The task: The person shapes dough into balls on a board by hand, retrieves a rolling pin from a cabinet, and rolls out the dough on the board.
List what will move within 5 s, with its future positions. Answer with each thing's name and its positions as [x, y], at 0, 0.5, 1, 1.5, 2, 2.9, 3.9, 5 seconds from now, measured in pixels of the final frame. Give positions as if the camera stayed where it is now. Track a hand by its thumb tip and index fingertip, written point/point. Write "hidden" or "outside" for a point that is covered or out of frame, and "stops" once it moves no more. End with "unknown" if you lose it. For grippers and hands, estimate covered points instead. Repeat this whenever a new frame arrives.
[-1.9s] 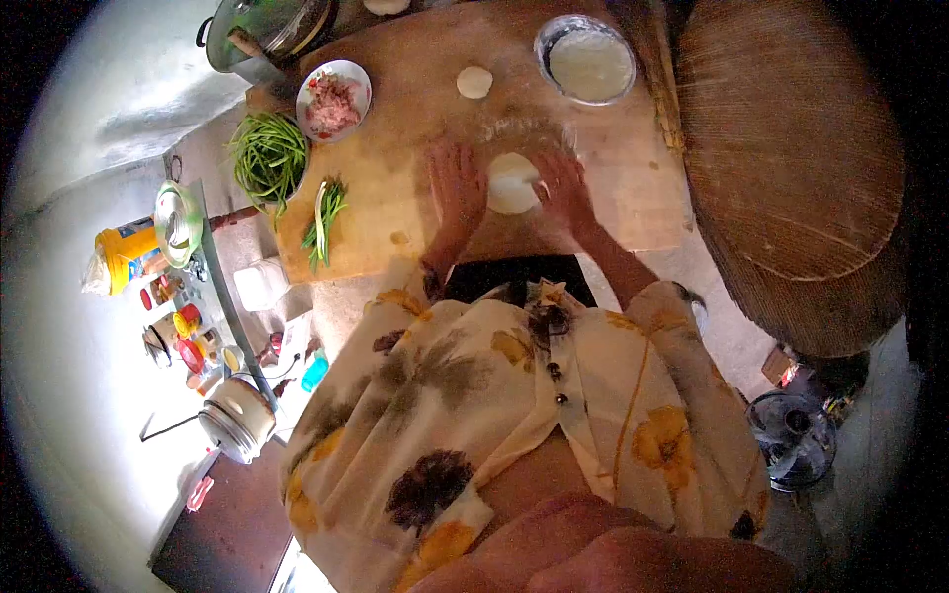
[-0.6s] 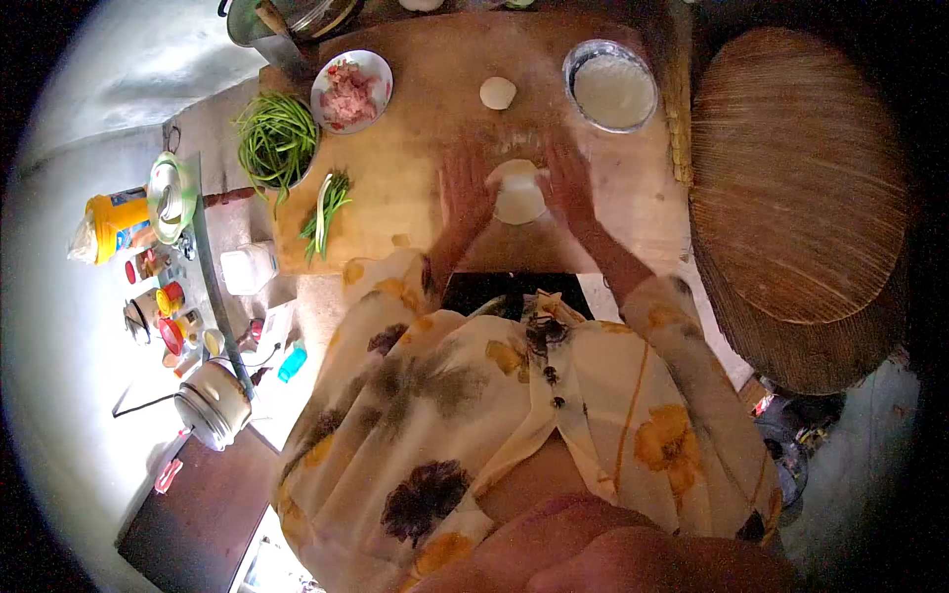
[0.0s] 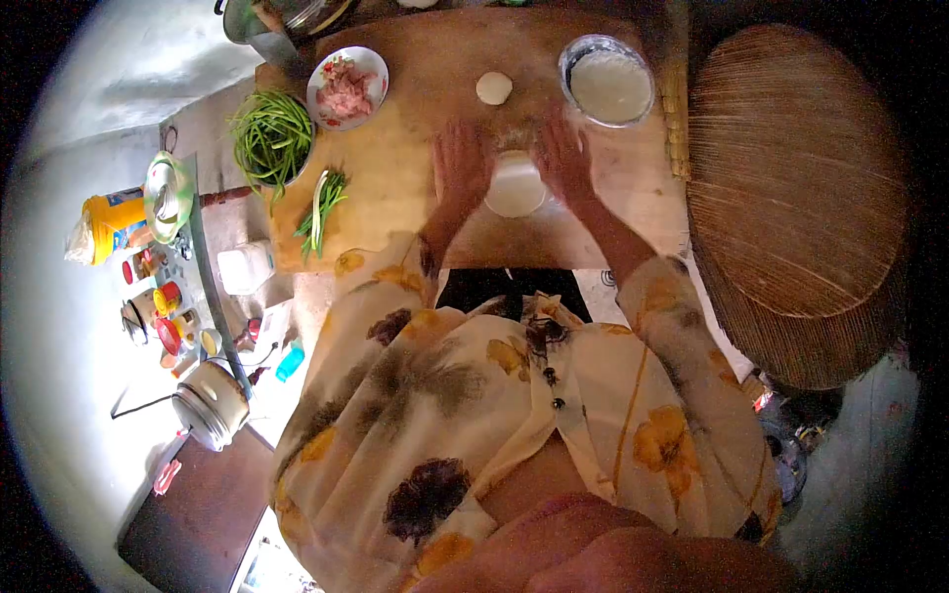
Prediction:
white rolling pin: [513, 166] [531, 209] [538, 193] [536, 159] [536, 164] [569, 222] [595, 213] [594, 206]
flat round dough sheet: [515, 184] [526, 182] [535, 199] [532, 187] [533, 189] [541, 196] stops
left hand: [491, 160]/[470, 130] [528, 165]/[518, 158] [513, 179]/[505, 149] [514, 129]/[500, 97] [517, 149]/[500, 114] [624, 95]/[622, 90] [529, 214]/[536, 186] [526, 175]/[523, 157]
right hand: [538, 152]/[549, 124] [562, 219]/[561, 200] [563, 209]/[569, 185] [561, 149]/[567, 123] [563, 160]/[572, 133] [595, 253]/[601, 234] [606, 257]/[618, 243] [602, 251]/[614, 236]

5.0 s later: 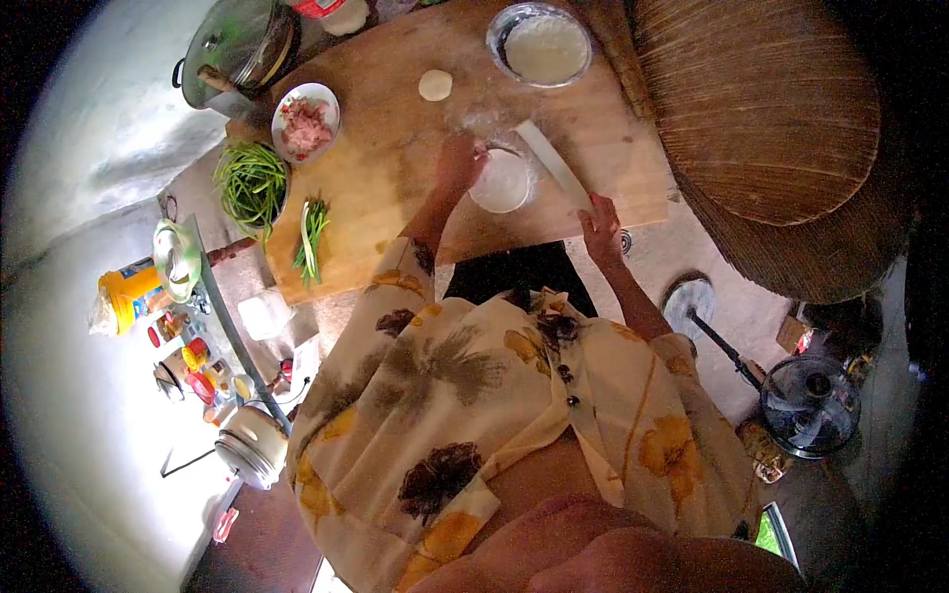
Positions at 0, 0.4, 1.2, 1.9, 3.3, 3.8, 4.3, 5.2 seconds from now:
white rolling pin: [560, 169] [567, 171] [501, 165] [496, 155] [489, 145] [491, 170] [497, 190] [483, 151]
flat round dough sheet: [500, 178] [504, 169] [501, 169] [496, 167] [490, 162] stops
left hand: [486, 157]/[479, 141] [481, 145]/[478, 142] [478, 155]/[456, 128] [473, 142]/[448, 114] [465, 135]/[437, 104] [473, 186]/[439, 154] [480, 223]/[455, 193] [454, 144]/[429, 117]
right hand: [581, 212]/[589, 194] [590, 212]/[599, 196] [528, 154]/[527, 127] [520, 136]/[520, 111] [511, 124]/[511, 100] [521, 169]/[520, 139] [527, 198]/[524, 167] [509, 129]/[506, 100]

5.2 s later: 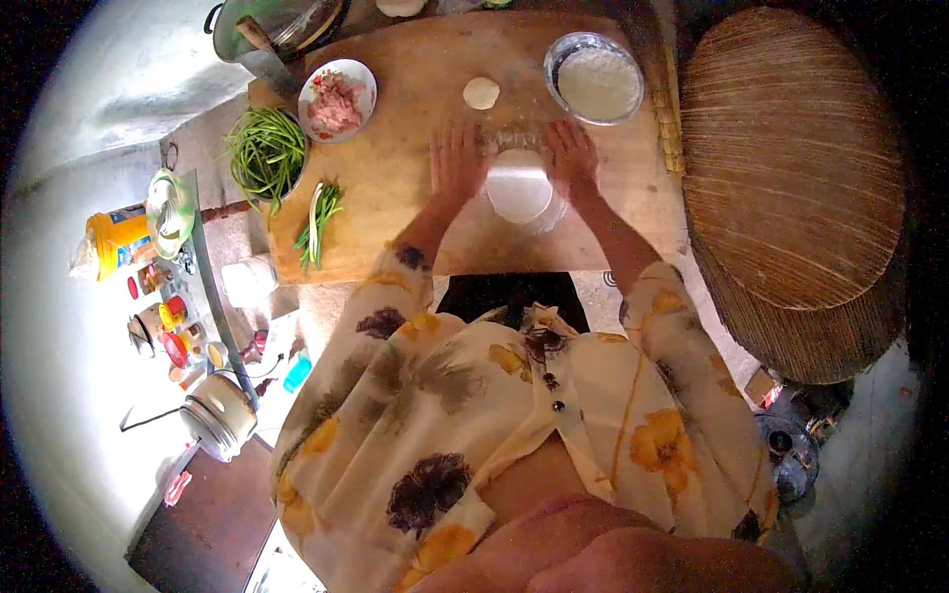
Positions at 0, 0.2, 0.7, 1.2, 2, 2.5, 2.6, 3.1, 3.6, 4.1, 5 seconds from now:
white rolling pin: [516, 172] [516, 185] [520, 167] [522, 218] [517, 193] [521, 216] [519, 193] [521, 217] [517, 201] [510, 165] [518, 207]
left hand: [489, 158]/[470, 126] [491, 178]/[473, 142] [493, 151]/[476, 114] [523, 181]/[516, 156] [492, 160]/[479, 128] [495, 211]/[481, 180] [492, 169]/[480, 137] [498, 219]/[482, 186] [496, 200]/[481, 168] [486, 133]/[466, 102] [489, 204]/[484, 178]
right hand: [546, 155]/[550, 127] [545, 176]/[553, 145] [550, 150]/[553, 123] [553, 221]/[547, 202] [547, 179]/[547, 156] [554, 223]/[557, 199] [555, 183]/[557, 160] [550, 223]/[556, 198] [544, 200]/[546, 175] [537, 140]/[538, 118] [546, 220]/[544, 194]

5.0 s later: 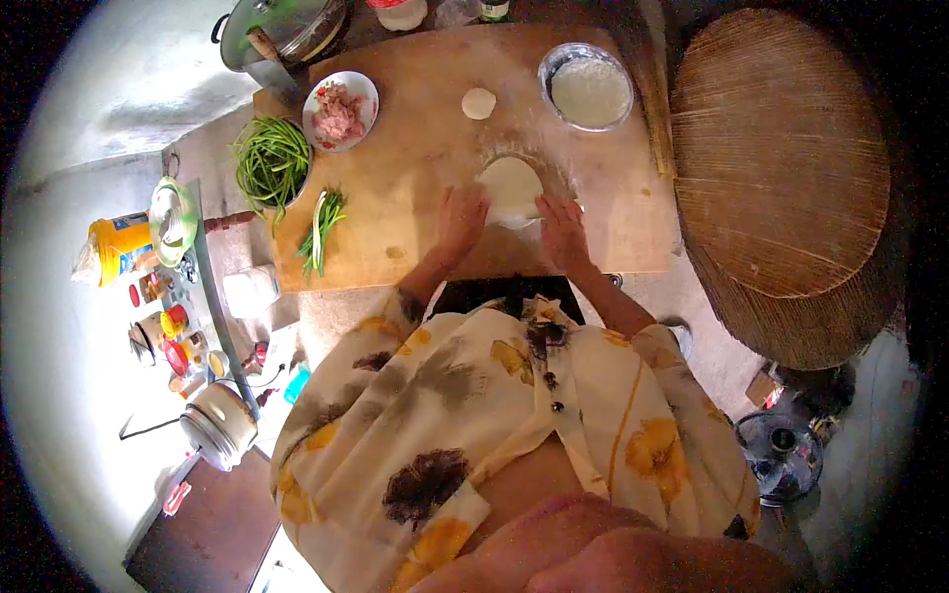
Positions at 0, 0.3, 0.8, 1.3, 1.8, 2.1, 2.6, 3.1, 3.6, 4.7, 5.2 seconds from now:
white rolling pin: [516, 212] [515, 220] [502, 214] [497, 183] [493, 173] [502, 213] [498, 193] [494, 168] [496, 175] [528, 241] [511, 216]
flat round dough sheet: [507, 191] [509, 194] [500, 209] [500, 203] [499, 199] [498, 202] [497, 196] [496, 195] [496, 196] [512, 194] [508, 209]
left hand: [488, 210]/[483, 185] [517, 170]/[513, 154] [476, 206]/[463, 183] [472, 158]/[453, 132] [469, 148]/[449, 121] [486, 232]/[465, 199] [479, 188]/[457, 157] [475, 150]/[448, 119] [475, 168]/[451, 135] [504, 167]/[497, 159] [486, 215]/[477, 186]
right hand: [543, 224]/[541, 199] [546, 223]/[540, 206] [532, 222]/[525, 201] [520, 162]/[524, 137] [517, 139]/[518, 116] [533, 216]/[537, 190] [523, 177]/[528, 151] [520, 139]/[524, 116] [521, 152]/[526, 128] [565, 256]/[563, 239] [540, 228]/[539, 203]

